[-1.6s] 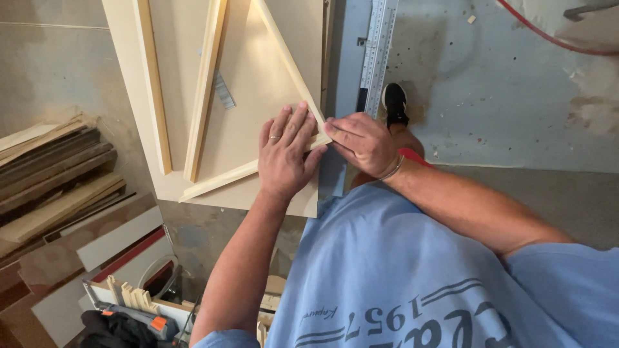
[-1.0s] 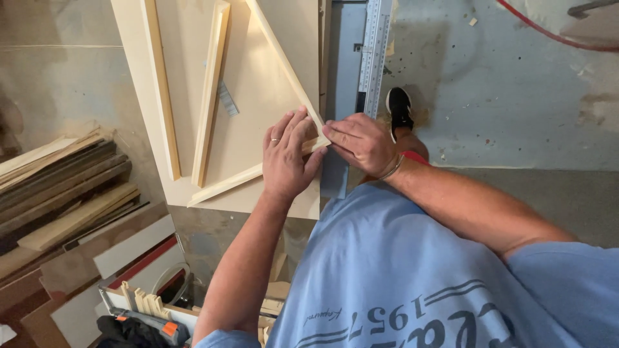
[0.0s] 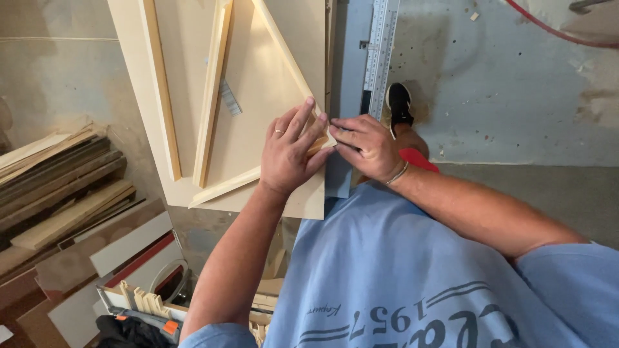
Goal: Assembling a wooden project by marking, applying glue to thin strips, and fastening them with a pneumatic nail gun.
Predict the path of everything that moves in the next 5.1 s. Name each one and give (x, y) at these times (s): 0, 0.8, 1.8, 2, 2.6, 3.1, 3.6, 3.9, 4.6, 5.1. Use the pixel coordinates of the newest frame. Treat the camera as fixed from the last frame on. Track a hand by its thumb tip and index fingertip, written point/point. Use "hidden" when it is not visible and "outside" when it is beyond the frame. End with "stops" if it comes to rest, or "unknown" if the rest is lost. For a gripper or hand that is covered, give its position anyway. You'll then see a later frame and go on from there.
right hand: (334, 142)/(329, 131) (347, 150)/(342, 136) (336, 145)/(336, 139) (337, 145)/(336, 140) (346, 142)/(332, 137) (345, 148)/(338, 147) (357, 143)/(342, 136) (349, 137)/(339, 132) (336, 132)/(340, 130) (356, 143)/(342, 138)

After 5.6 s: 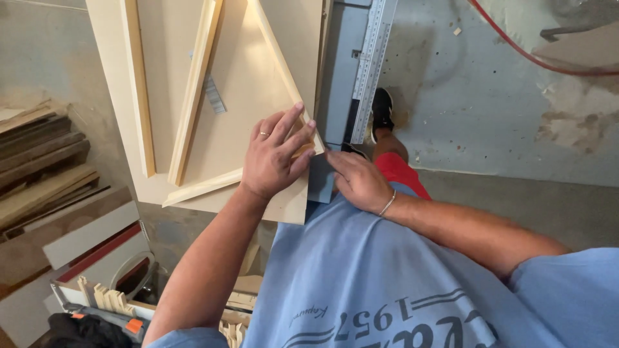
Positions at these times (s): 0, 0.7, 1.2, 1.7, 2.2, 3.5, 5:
teal and gray pneumatic nail gun: hidden hidden hidden hidden (435, 111) (396, 134) (399, 134)
right hand: (334, 172)/(323, 151) (383, 51)/(389, 85) unknown

